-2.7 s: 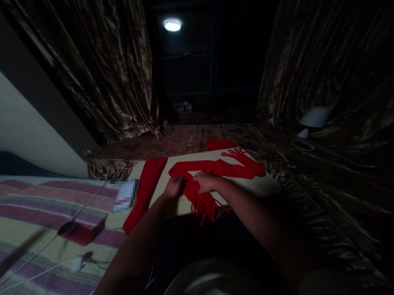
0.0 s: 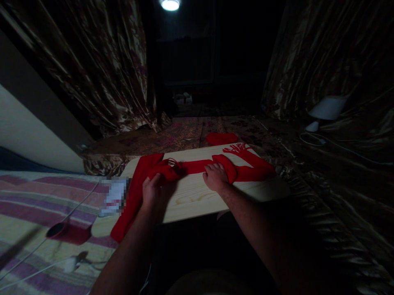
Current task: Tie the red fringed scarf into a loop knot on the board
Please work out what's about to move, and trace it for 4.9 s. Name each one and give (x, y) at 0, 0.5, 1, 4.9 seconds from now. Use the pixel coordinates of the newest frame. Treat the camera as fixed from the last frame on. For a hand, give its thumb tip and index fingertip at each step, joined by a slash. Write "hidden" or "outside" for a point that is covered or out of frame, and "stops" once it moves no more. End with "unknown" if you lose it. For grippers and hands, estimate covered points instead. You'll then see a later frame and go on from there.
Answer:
red fringed scarf: (212, 165) (211, 165) (213, 165) (199, 141)
left hand: (164, 173)/(165, 171) (160, 180)/(160, 176) (183, 202)/(191, 201) (174, 159)/(172, 153)
right hand: (204, 172)/(204, 166) (205, 172)/(205, 169) (205, 173)/(205, 170) (224, 136)/(223, 133)

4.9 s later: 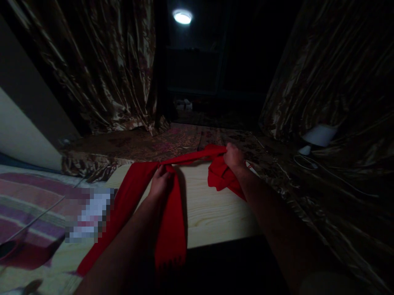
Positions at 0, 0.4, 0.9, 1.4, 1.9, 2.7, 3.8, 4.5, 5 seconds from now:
red fringed scarf: (200, 155) (200, 169) (199, 168) (199, 168) (195, 167) (198, 167) (198, 167) (199, 167) (202, 163)
left hand: (172, 173)/(169, 165) (167, 174)/(164, 168) (167, 174)/(164, 168) (167, 174)/(165, 169) (164, 172)/(167, 170) (164, 172)/(166, 169) (184, 185)/(180, 175) (185, 179)/(176, 172) (183, 179)/(176, 177)
right hand: (227, 153)/(226, 148) (217, 170)/(218, 163) (222, 175)/(220, 175) (187, 185)/(186, 186) (165, 208)/(168, 199) (208, 207)/(205, 203) (205, 173)/(200, 170) (204, 176)/(202, 172) (214, 173)/(214, 167)

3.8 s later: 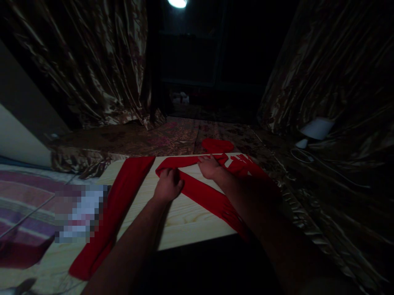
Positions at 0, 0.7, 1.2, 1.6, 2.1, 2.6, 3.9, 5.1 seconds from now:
red fringed scarf: (196, 161) (197, 161) (200, 158) (201, 159) (203, 159) (203, 157) (208, 169) (205, 158)
right hand: (203, 168)/(198, 165) (202, 171)/(201, 167) (213, 167)/(213, 161) unknown

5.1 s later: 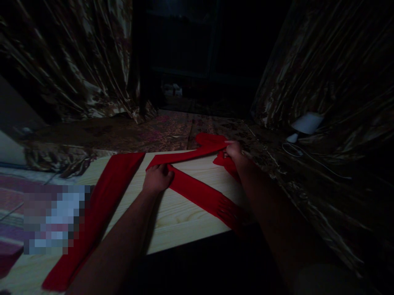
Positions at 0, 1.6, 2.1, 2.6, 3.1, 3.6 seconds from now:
red fringed scarf: (198, 153) (216, 155) (199, 174) (202, 177) (194, 180) (190, 186)
left hand: (172, 171)/(166, 169) (178, 165)/(177, 165) (200, 174)/(198, 167) (197, 167)/(205, 168) (189, 183)/(193, 174) (154, 196)/(165, 192)

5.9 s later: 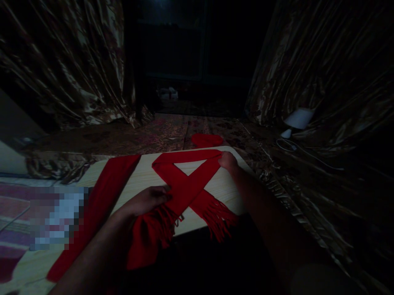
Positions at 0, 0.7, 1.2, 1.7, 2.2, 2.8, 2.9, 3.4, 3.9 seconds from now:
left hand: (172, 197)/(171, 200) (173, 200)/(171, 201) (168, 189)/(166, 190) (170, 191)/(169, 188) (156, 197)/(164, 183) (146, 194)/(148, 185) (147, 194)/(145, 187) (152, 194)/(150, 190) (177, 200)/(178, 202)
right hand: (221, 161)/(221, 158) (182, 180)/(180, 171) (173, 179)/(170, 172) (199, 172)/(209, 163) (202, 170)/(208, 162) (202, 170)/(208, 162) (202, 170)/(208, 162) (187, 197)/(189, 193) (194, 200)/(192, 199)

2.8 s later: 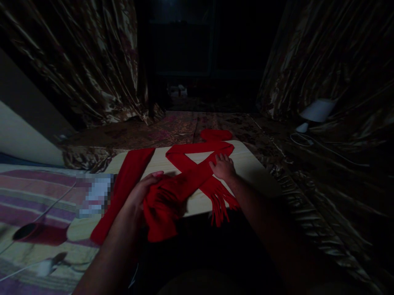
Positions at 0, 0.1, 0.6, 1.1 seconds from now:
left hand: (161, 180)/(163, 173) (163, 180)/(160, 175) (166, 180)/(165, 177) (188, 187)/(189, 189)
right hand: (211, 163)/(217, 155) (211, 162)/(217, 155) (197, 185)/(199, 182) (204, 188)/(201, 187)

